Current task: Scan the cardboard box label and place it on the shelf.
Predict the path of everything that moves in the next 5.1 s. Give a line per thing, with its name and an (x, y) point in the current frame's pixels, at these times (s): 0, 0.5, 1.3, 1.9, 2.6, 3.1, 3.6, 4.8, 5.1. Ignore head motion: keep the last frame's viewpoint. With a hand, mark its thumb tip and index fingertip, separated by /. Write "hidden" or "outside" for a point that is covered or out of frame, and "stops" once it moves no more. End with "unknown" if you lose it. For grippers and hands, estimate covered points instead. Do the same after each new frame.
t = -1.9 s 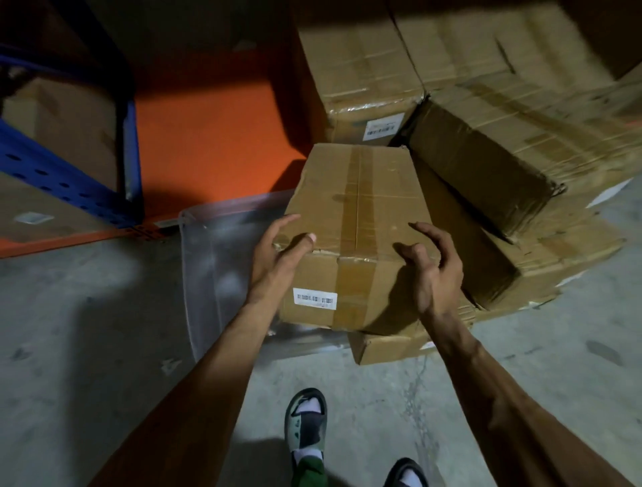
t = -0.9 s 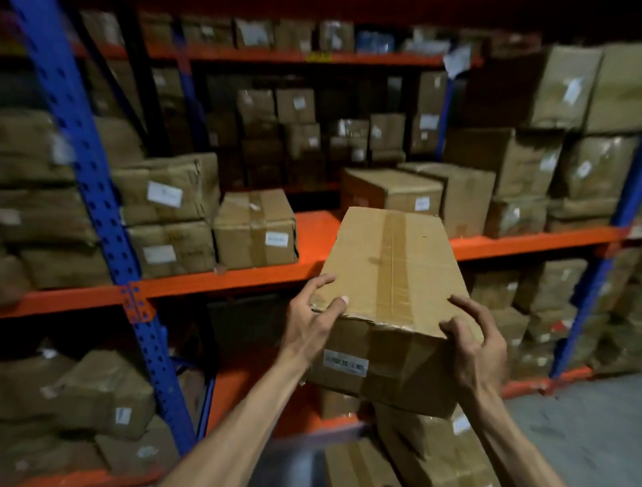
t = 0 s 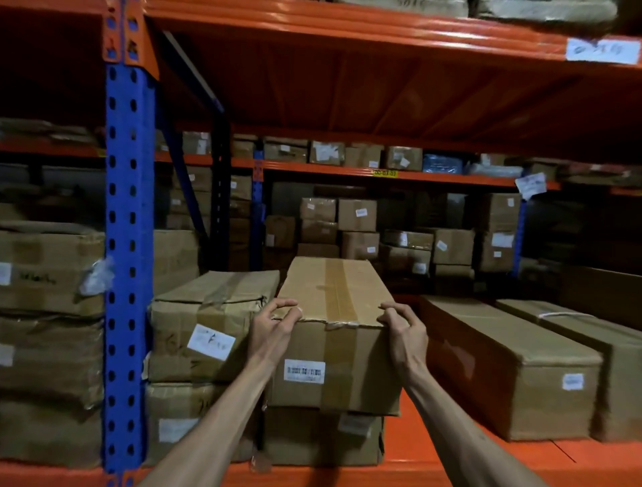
taped cardboard box with left-side barcode label: (336, 331) (323, 326) (330, 344) stops
left hand: (302, 309)/(301, 304) (307, 312)/(301, 300) (334, 470)/(322, 438) outside outside outside outside outside outside
right hand: (386, 313)/(377, 308) (363, 303)/(362, 301) (419, 437)/(432, 393) outside outside outside outside outside outside

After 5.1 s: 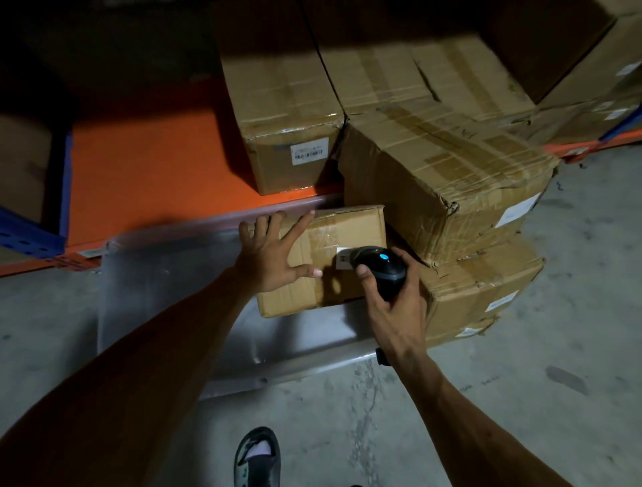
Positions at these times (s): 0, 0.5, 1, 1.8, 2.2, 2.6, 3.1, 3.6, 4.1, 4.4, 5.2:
taped cardboard box with right-side barcode label: (321, 259) (322, 253) (317, 253) (303, 263) (287, 279) hidden hidden hidden hidden hidden hidden
black handheld barcode scanner: (382, 281) (449, 174) (460, 156) (469, 169) stops
left hand: (319, 270)/(305, 214) (321, 267)/(308, 208) (321, 266)/(308, 209) (276, 240)/(271, 240) (248, 267)/(247, 242) outside unknown
right hand: (359, 268)/(392, 248) (425, 175)/(458, 144) (436, 165)/(490, 110) (339, 236)/(354, 228) (346, 260)/(358, 243) (616, 108)/(586, 49) unknown

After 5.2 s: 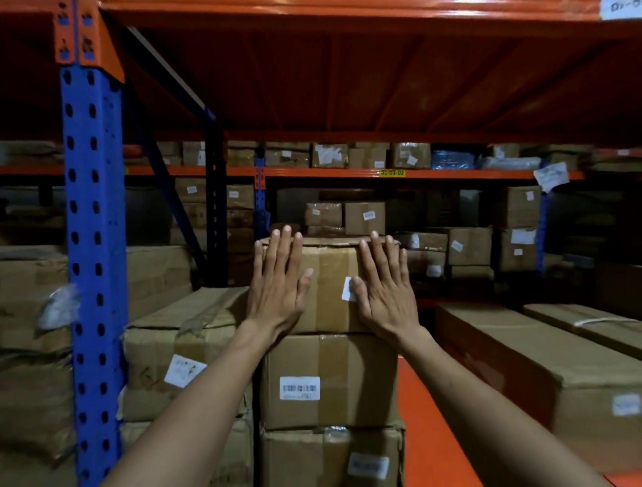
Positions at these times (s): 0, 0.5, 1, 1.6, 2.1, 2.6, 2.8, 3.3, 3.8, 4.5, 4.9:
left hand: (305, 270)/(294, 235) (365, 413)/(350, 381) outside outside outside outside outside outside outside outside outside
right hand: (357, 276)/(367, 242) (431, 427)/(437, 380) outside outside outside outside outside outside outside outside outside

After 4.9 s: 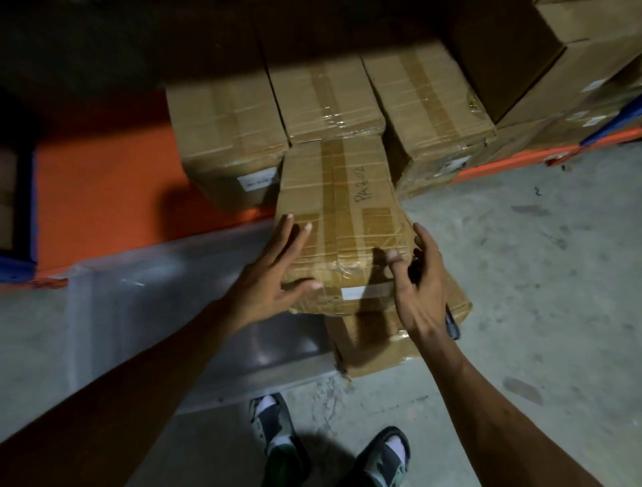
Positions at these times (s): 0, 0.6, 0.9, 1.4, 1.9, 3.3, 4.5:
left hand: (318, 282)/(306, 225) (319, 243)/(292, 215) (309, 235)/(274, 196) unknown
right hand: (392, 249)/(414, 222) (376, 231)/(388, 210) (405, 218)/(412, 192) unknown

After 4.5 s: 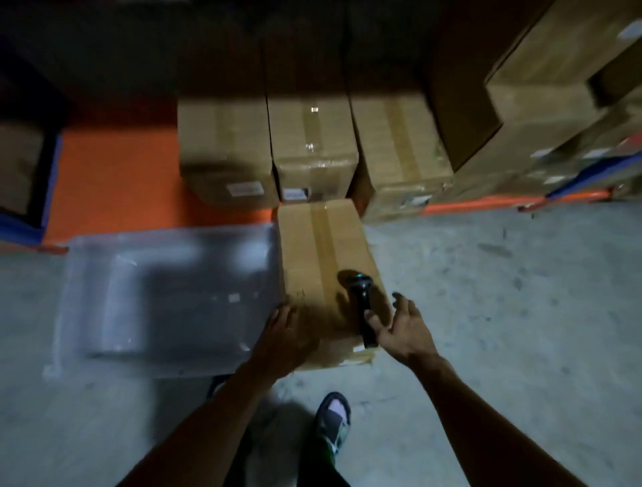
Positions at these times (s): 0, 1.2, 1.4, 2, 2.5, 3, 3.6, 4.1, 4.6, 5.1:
taped cardboard box with dented corner: (327, 276) (334, 287) (336, 281) (334, 275) (335, 275) (335, 266) (335, 266) (331, 271) (320, 277) (326, 290)
black handheld barcode scanner: (363, 304) (385, 362) (386, 348) (387, 330) (382, 330) (394, 342) (359, 335) (355, 349) stops
left hand: (319, 339)/(310, 323) (312, 300)/(334, 294) (317, 285)/(329, 254) (326, 286)/(330, 244) (326, 283)/(334, 242) (325, 268)/(328, 226) (323, 268)/(327, 227) (321, 276)/(327, 237) (291, 272)/(269, 258) (283, 284)/(280, 274)
right hand: (367, 313)/(394, 296) (375, 365)/(397, 338) (370, 341)/(399, 321) (371, 320)/(402, 300) (363, 323)/(394, 305) (382, 340)/(412, 320) (349, 328)/(371, 312) (393, 272)/(415, 261) (347, 277)/(362, 257) (359, 279)/(369, 259)

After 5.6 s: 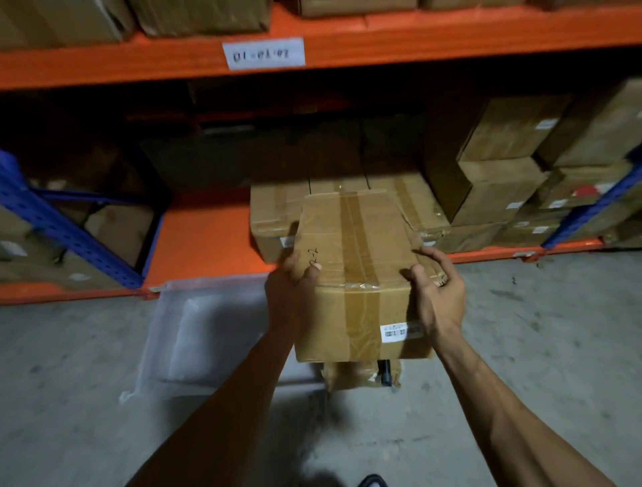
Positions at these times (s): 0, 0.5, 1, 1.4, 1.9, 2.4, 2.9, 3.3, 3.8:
taped cardboard box with dented corner: (361, 276) (379, 208) outside outside outside outside outside hidden hidden
black handheld barcode scanner: (384, 372) (384, 372) (384, 372) (384, 372) (384, 372) (384, 372) (384, 372) (384, 372) (384, 345)
left hand: (316, 267)/(305, 254) (199, 146)/(186, 98) unknown
right hand: (410, 267)/(416, 248) (603, 210)/(637, 93) unknown

